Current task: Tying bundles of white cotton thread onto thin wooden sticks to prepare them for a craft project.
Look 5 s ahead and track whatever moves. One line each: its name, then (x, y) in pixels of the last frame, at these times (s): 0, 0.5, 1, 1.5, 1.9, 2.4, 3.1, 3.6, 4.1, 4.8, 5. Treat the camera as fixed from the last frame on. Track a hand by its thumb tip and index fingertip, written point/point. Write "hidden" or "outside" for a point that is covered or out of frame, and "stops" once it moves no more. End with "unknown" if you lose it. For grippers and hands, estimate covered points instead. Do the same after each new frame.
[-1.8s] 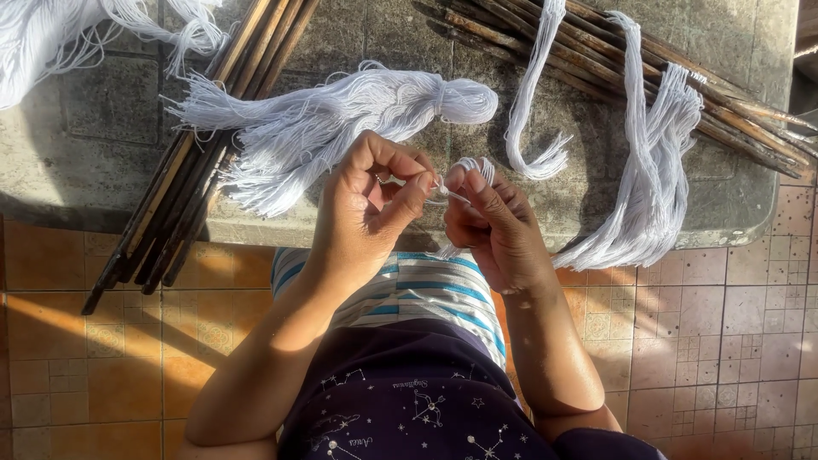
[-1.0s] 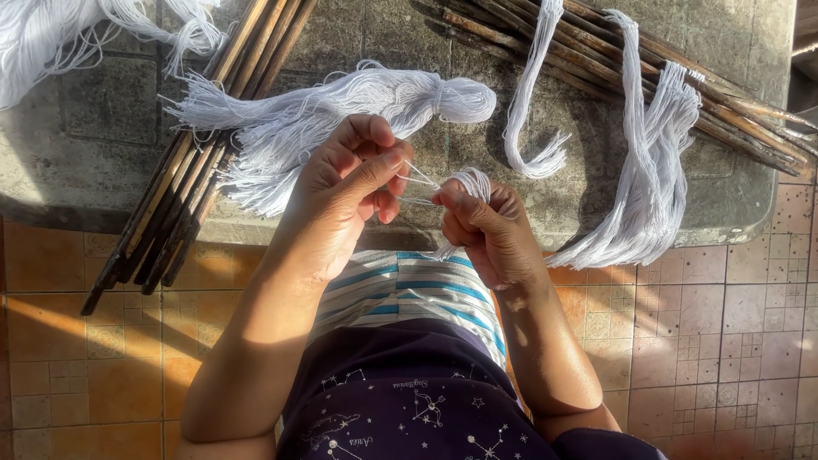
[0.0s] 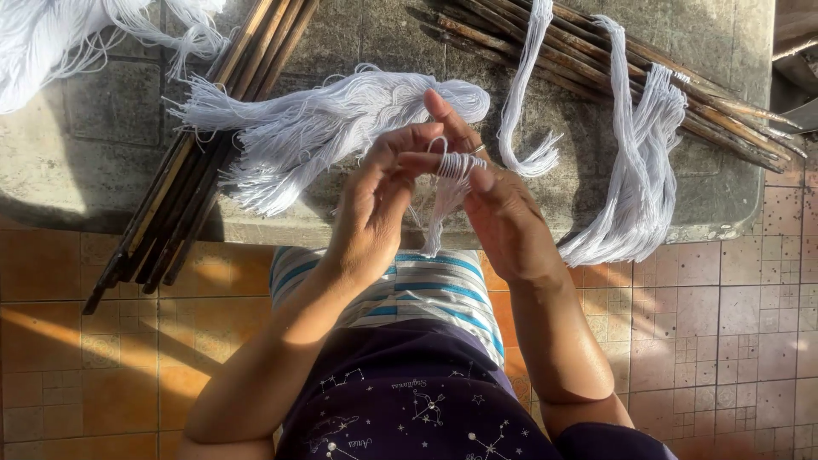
small bunch of knotted white thread loops: (452, 181) (485, 161) (475, 168) (473, 167) (468, 170) (467, 178) (468, 179) (462, 172) stops
left hand: (414, 174)/(432, 137) (472, 197)/(450, 179) (456, 188)/(444, 191) (466, 195)/(447, 193) (448, 188)/(438, 176) (451, 190)/(439, 183) (462, 199)/(462, 164) (468, 199)/(459, 152) (450, 186)/(436, 199) (458, 190)/(455, 165) (451, 191)/(454, 171)
right hand: (470, 173)/(414, 133) (522, 146)/(439, 144) (508, 143)/(436, 137) (503, 142)/(427, 138) (504, 149)/(440, 144) (512, 166)/(479, 195) (531, 172)/(507, 165) (490, 161)/(444, 160) (489, 159)/(443, 158) (501, 166)/(477, 181) (501, 165)/(471, 174)

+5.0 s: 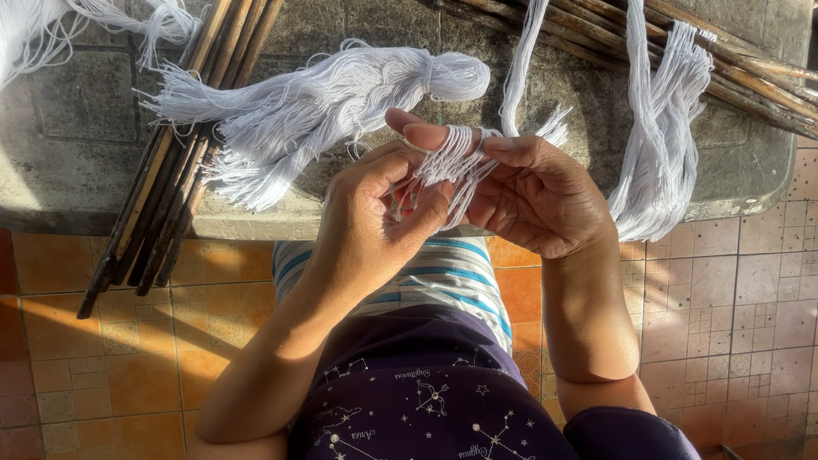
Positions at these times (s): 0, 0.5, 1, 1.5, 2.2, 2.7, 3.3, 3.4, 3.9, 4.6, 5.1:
small bunch of knotted white thread loops: (455, 164) (458, 171) (457, 170) (458, 172) (454, 170) (448, 170) (504, 159) (534, 157) (512, 178) (506, 98) (551, 341)
left hand: (442, 186)/(444, 163) (430, 186)/(429, 186) (428, 183)/(413, 199) (434, 185)/(415, 199) (445, 188)/(435, 182) (466, 193)/(446, 156) (455, 232)/(445, 229) (425, 233)/(417, 228) (450, 79)/(451, 48) (439, 108)/(435, 105) (413, 97)/(419, 85)
right hand: (499, 151)/(466, 162) (511, 143)/(465, 177) (511, 146)/(480, 186) (506, 149)/(478, 151) (500, 155)/(473, 181) (491, 152)/(460, 158) (536, 108)/(511, 128) (617, 93)/(586, 111) (547, 132)/(557, 169) (452, 97)/(458, 100) (715, 385)/(779, 456)

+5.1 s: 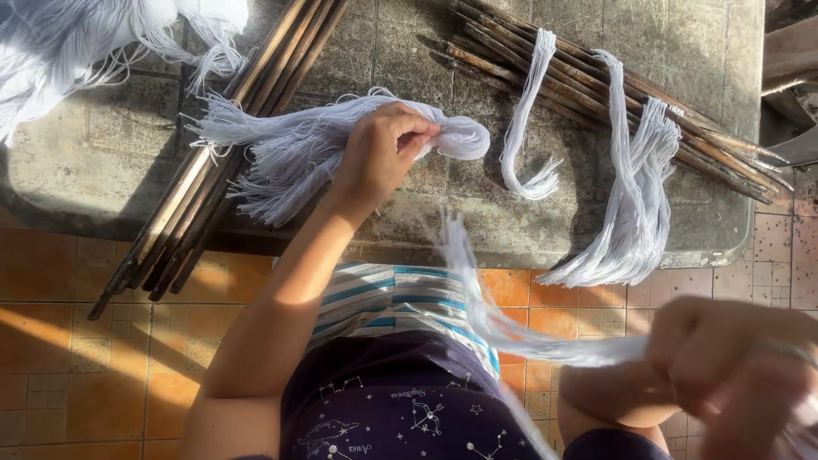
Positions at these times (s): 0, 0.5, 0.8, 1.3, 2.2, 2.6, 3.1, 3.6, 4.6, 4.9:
small bunch of knotted white thread loops: (550, 348) (534, 209) (507, 191) (475, 188) (476, 195) (489, 197) (477, 206) (531, 220) (464, 192) (466, 190)
single white thread strand: hidden (470, 149) (449, 222) (429, 169) (458, 179) (457, 182) (455, 182) (468, 198) (436, 184) (435, 194)
left hand: (430, 140)/(437, 131) (355, 147)/(373, 140) (442, 210)/(447, 211) (398, 178)/(401, 182) (437, 223)/(429, 230) (436, 200)/(429, 199) (435, 188)/(434, 191) (374, 204)/(383, 212) (435, 157)/(442, 142) (450, 170)/(446, 168)
right hand: (681, 380)/(731, 441) (578, 149)/(581, 164) (465, 196)/(468, 152) (431, 184)/(432, 194) (453, 200)/(447, 202) (451, 198)/(454, 199) (437, 215)/(438, 207) (584, 160)/(580, 161) (425, 211)/(459, 228) (427, 207)/(507, 219)

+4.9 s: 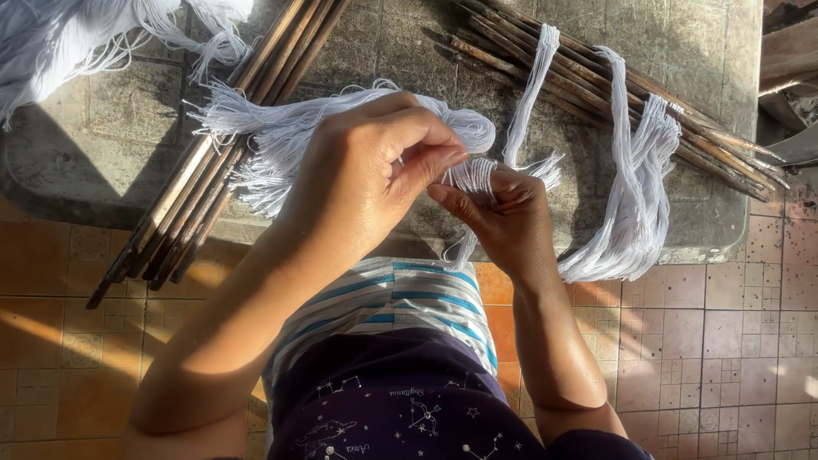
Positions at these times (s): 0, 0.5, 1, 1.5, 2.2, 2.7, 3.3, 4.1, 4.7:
small bunch of knotted white thread loops: (473, 178) (570, 154) (476, 184) (505, 188) (502, 175) (506, 175) (483, 171) (473, 185) (477, 177)
single white thread strand: (444, 177) (443, 194) (441, 212) (374, 238) (469, 181) (480, 178) (461, 178) (437, 179) (439, 178)
left hand: (462, 151)/(458, 149) (486, 152)/(473, 146) (433, 220)/(441, 219) (449, 203)/(446, 186) (456, 175)/(445, 177) (477, 182)/(478, 179) (452, 177)/(453, 185) (418, 181)/(415, 178) (435, 180)/(421, 169)
right hand: (433, 195)/(513, 207) (550, 156)/(518, 136) (425, 209)/(419, 185) (459, 212)/(470, 204) (474, 195)/(483, 190) (482, 190)/(478, 181) (472, 178)/(469, 190) (462, 193)/(478, 213) (454, 185)/(450, 185)

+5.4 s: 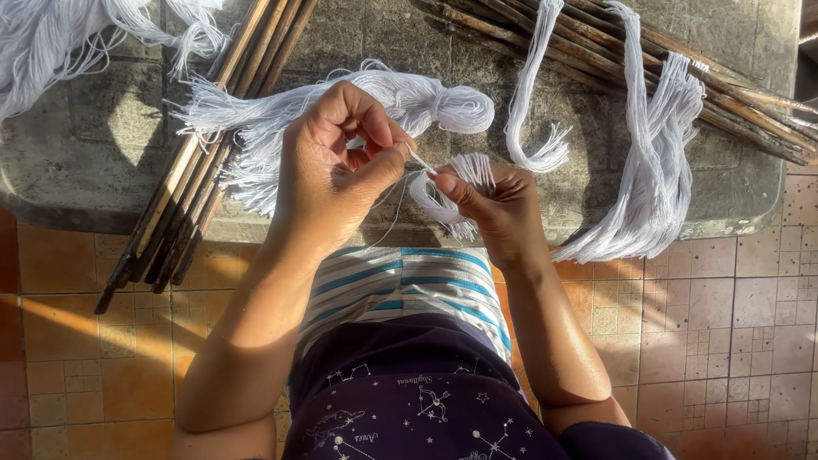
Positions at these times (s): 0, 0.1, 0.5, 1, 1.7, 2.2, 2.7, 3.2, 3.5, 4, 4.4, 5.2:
small bunch of knotted white thread loops: (468, 172) (484, 161) (482, 158) (490, 153) (434, 198) (499, 266) (448, 224) (513, 130) (515, 156) (532, 151) (531, 155) (609, 188)
single white thread strand: (419, 162) (418, 164) (436, 159) (445, 164) hidden hidden hidden hidden hidden hidden hidden hidden
thin wooden stick: hidden hidden hidden hidden hidden hidden hidden (389, 3) (272, 152) (314, 164) (551, 123) (651, 64)
left hand: (406, 150)/(383, 145) (410, 162)/(395, 150) (432, 141)/(435, 129) (433, 175)/(425, 179) (404, 186)/(404, 194) (335, 187)/(357, 144) (280, 71)/(269, 68) (290, 93)/(281, 39) (301, 147)/(310, 123) (376, 163)/(387, 126) (530, 146)/(581, 48) (687, 71)/(710, 73)
right hand: (440, 180)/(446, 193) (456, 173)/(451, 146) (444, 177)/(456, 174) (461, 167)/(474, 188) (449, 249)/(446, 240) (540, 310)/(533, 310) (388, 267)/(392, 267) (507, 94)/(505, 105) (582, 89)/(562, 92) (570, 123)/(555, 110) (546, 193)/(560, 157) (590, 277)/(578, 267)

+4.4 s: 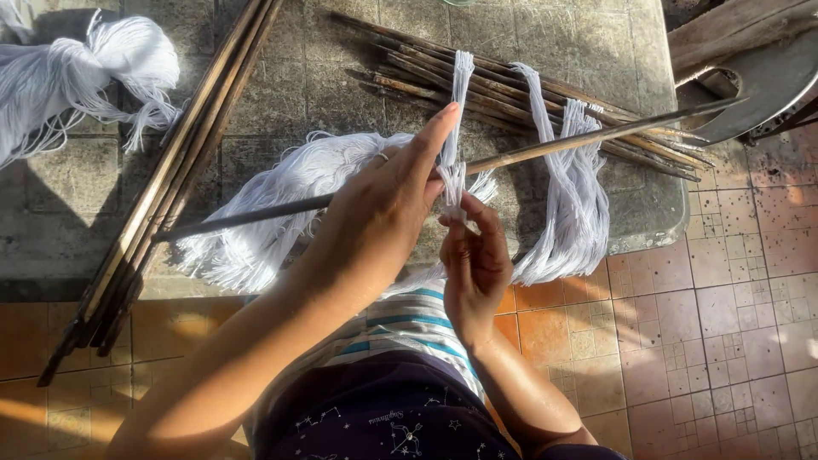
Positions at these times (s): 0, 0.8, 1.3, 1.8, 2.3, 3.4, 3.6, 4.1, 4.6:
small bunch of knotted white thread loops: (454, 198) (534, 221) (508, 229) stops
thin wooden stick: (454, 171) (550, 116) (533, 136) stops
thin dark wooden stick: hidden (526, 69) (507, 73) (584, 22) (551, 49) (386, 141) (378, 146) (398, 132) (382, 130)
narrow hank of looped white threads: (546, 130) (546, 130) (528, 125) (558, 79) (510, 71) (493, 199) (485, 202) (451, 190) (430, 193)
left hand: (435, 191)/(448, 116) (576, 119)/(592, 121) (492, 80)/(494, 66) (543, 36)/(546, 13) outside/(469, 6) (460, 262)/(466, 243) (460, 239)/(458, 229) (451, 227)/(444, 214) (420, 209)/(411, 204)
right hand: (458, 229)/(465, 198) (512, 299)/(503, 292) (562, 365)/(541, 362) (568, 157)/(586, 133) (658, 184)/(698, 154) (477, 218)/(477, 218) (470, 224)/(471, 221) (456, 199)/(444, 192) (444, 196)/(429, 180)

